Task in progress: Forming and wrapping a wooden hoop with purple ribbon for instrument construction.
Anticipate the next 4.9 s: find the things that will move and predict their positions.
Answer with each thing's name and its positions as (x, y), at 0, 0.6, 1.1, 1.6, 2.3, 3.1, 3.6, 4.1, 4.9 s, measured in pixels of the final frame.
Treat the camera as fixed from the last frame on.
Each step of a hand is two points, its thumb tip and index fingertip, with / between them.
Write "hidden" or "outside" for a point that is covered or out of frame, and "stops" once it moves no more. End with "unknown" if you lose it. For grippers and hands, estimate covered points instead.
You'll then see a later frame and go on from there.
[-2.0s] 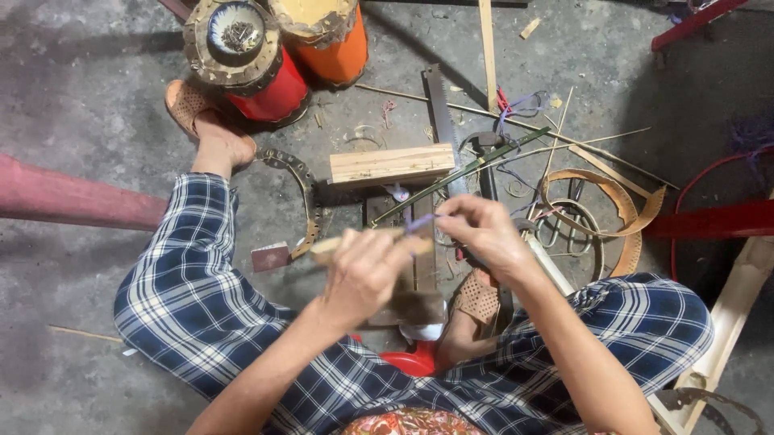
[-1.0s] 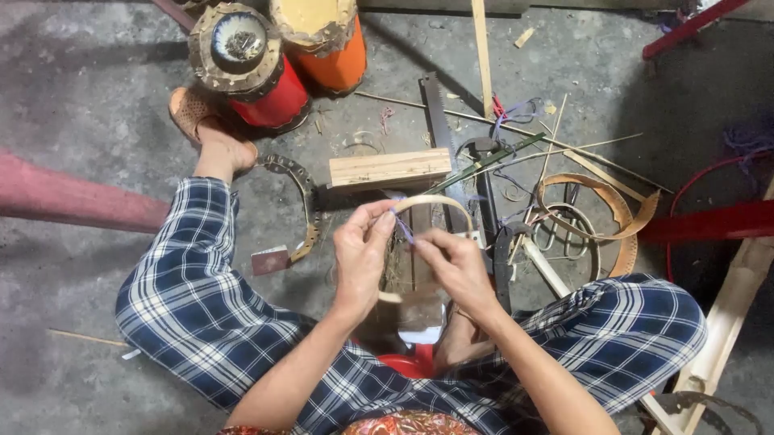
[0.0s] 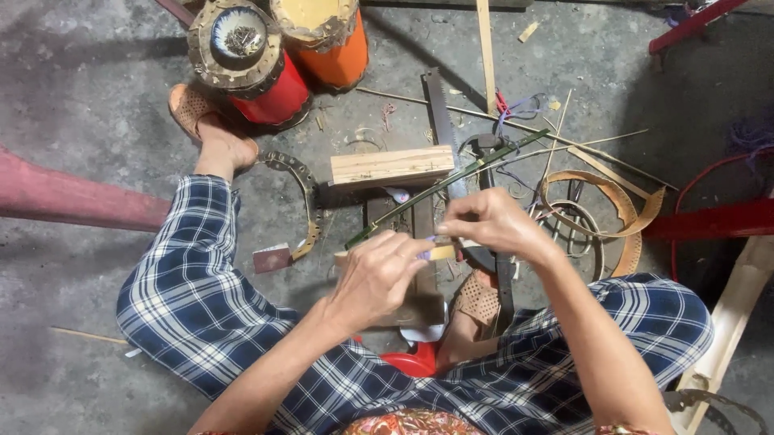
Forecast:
pale wooden hoop: (397, 255) (394, 264) (424, 267) (402, 240) (404, 262) (425, 258) (425, 273) (407, 245) (419, 256)
purple ribbon: (427, 250) (374, 221) (392, 235) (404, 234) (421, 259) (396, 236) (419, 260) (403, 237) (407, 242)
left hand: (422, 258)/(430, 246) (367, 224)/(374, 217) (385, 223)/(394, 221) (395, 238)/(399, 229) (424, 271)/(429, 256) (383, 218)/(390, 217) (432, 272)/(424, 257) (405, 235)/(399, 233) (423, 237)/(413, 235)
right hand: (438, 228)/(444, 237) (498, 200)/(487, 193) (404, 257)/(405, 246) (439, 239)/(438, 252) (410, 225)/(419, 230) (418, 278)/(419, 286) (439, 232)/(445, 247) (482, 190)/(473, 189) (438, 233)/(438, 234)

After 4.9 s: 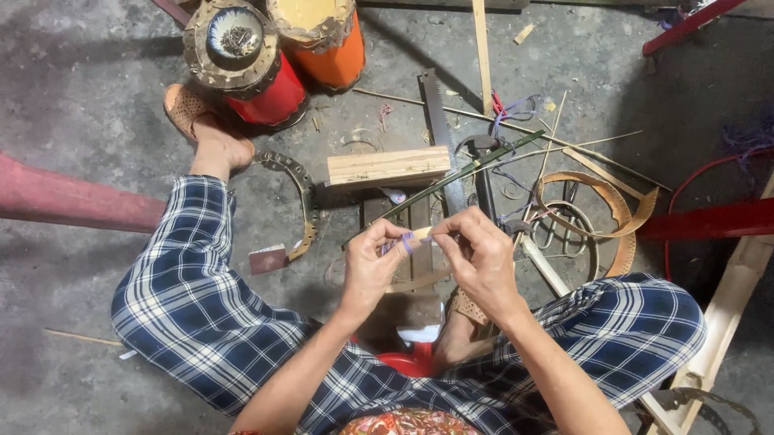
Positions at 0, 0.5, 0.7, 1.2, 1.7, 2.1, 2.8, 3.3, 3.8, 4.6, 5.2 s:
pale wooden hoop: (417, 256) (418, 261) (422, 261) (434, 258) (437, 238) (440, 220) (426, 222) (413, 213) (409, 218) (403, 203) (422, 213)
purple ribbon: (405, 242) (412, 253) (415, 254) (426, 243) (431, 229) (424, 217) (424, 227) (411, 225) (406, 221) (400, 218) (415, 226)
left hand: (422, 237)/(411, 235) (432, 257)/(423, 246) (431, 259)/(424, 246) (425, 253)/(425, 244) (424, 247)/(427, 232) (423, 236)/(425, 226) (413, 245)/(419, 220) (410, 237)/(411, 211) (407, 232)/(405, 204) (402, 235)/(400, 209) (412, 238)/(416, 210)
right hand: (437, 233)/(437, 235) (429, 245)/(431, 249) (436, 239)/(430, 244) (449, 227)/(444, 212) (469, 231)/(476, 223) (429, 234)/(421, 233) (423, 253)/(430, 256) (423, 285)/(412, 286) (429, 287)/(423, 285) (424, 254)/(428, 235) (412, 260)/(421, 292)

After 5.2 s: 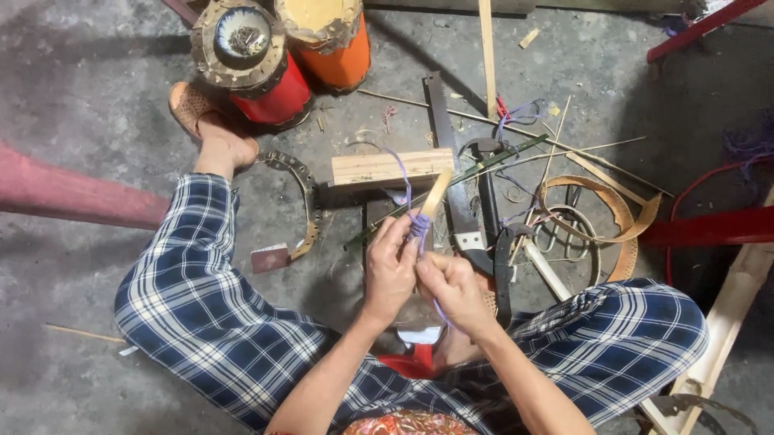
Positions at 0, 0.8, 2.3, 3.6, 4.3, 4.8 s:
pale wooden hoop: (427, 215) (415, 222) (408, 216) (443, 227) (405, 219) (447, 215)
purple ribbon: (420, 227) (414, 231) (442, 245) (386, 245) (399, 242) (375, 236)
left hand: (417, 240)/(421, 211) (416, 230)/(427, 227) (433, 261)/(444, 241) (388, 237)/(395, 230) (401, 246)/(406, 243) (371, 213)/(392, 208)
right hand: (416, 261)/(424, 294) (425, 270)/(438, 291) (431, 250)/(447, 242) (506, 259)/(507, 244) (417, 286)/(419, 309) (368, 351)/(364, 335)

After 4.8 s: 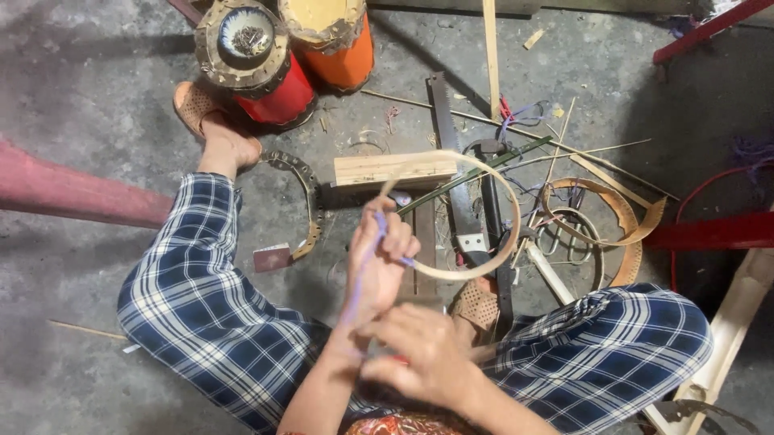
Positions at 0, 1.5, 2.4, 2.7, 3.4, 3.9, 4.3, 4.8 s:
pale wooden hoop: (450, 215) (408, 207) (441, 250) (453, 272) (432, 211) (441, 235) (452, 326) (443, 327)
purple ribbon: (377, 236) (416, 236) (414, 256) (413, 257) (435, 250) (427, 252) (433, 251) (433, 254)
left hand: (374, 213)/(395, 208) (414, 246)/(415, 212) (413, 245)/(425, 271) (409, 240)/(432, 255) (422, 265)/(432, 238) (392, 246)/(409, 222) (412, 253)/(422, 237) (426, 261)/(424, 246)
right hand: (369, 351)/(366, 335) (459, 306)/(458, 291) (492, 251)/(483, 242) (469, 261)/(458, 250) (433, 258)/(437, 253) (417, 275)/(419, 269) (428, 268)/(433, 260) (422, 271)/(425, 276)

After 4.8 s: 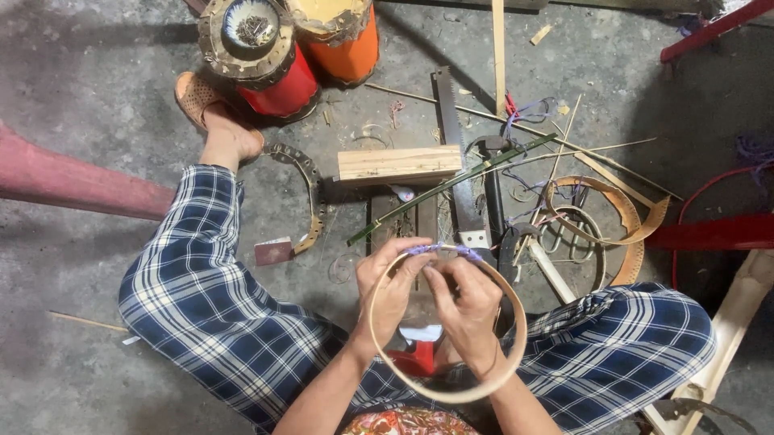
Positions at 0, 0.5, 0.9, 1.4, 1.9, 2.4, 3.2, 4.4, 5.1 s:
pale wooden hoop: (447, 324) (454, 299) (466, 292) (470, 260) (403, 218) (411, 222) (409, 206) (304, 205) (307, 197)
purple ribbon: (438, 250) (436, 235) (431, 239) (408, 254) (412, 238) (420, 247) (388, 243) (306, 207) (323, 217)
left hand: (432, 257)/(429, 242) (422, 232)/(429, 221) (418, 227)/(424, 233) (404, 227)/(400, 228) (413, 235)/(412, 216) (426, 251)/(427, 234) (381, 225)/(387, 212) (291, 199)/(271, 193) (307, 207)/(290, 191)
right hand: (427, 267)/(430, 272) (442, 271)/(443, 289) (436, 271)/(431, 288) (501, 266)/(496, 263) (462, 271)/(464, 254) (443, 269)/(445, 283) (492, 267)/(477, 267) outside (553, 239)/(575, 239)

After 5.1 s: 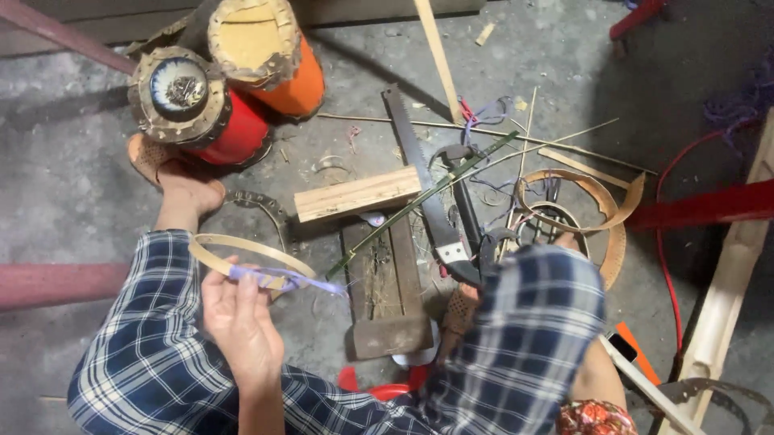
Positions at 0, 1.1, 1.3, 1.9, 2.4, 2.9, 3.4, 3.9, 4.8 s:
pale wooden hoop: (252, 262) (379, 237) (414, 240) (416, 243) (415, 248) (398, 246) (408, 249) (327, 194) (331, 185)
purple ribbon: (272, 279) (384, 256) (410, 259) (419, 264) (423, 262) (412, 257) (417, 259) (352, 228) hidden
gray-handled scissors: (543, 224) (580, 295) (520, 292) (466, 295) (465, 293) (460, 295) (460, 292) (432, 278) (410, 273)
left hand: (251, 274)/(234, 259) (372, 249)/(370, 229) (400, 255)/(397, 232) (411, 266)/(404, 242) (412, 266)/(406, 245) (406, 258)/(401, 238) (411, 261)/(406, 244) (353, 233)/(354, 217) (360, 226)/(361, 211)
right hand: (533, 235)/(555, 231) (556, 299)/(571, 296) (498, 310)/(520, 275) (456, 322)/(476, 273) (462, 328)/(469, 271) (459, 324)/(469, 273) (455, 324)/(465, 280) (433, 282)/(443, 272) (563, 240)/(578, 212)

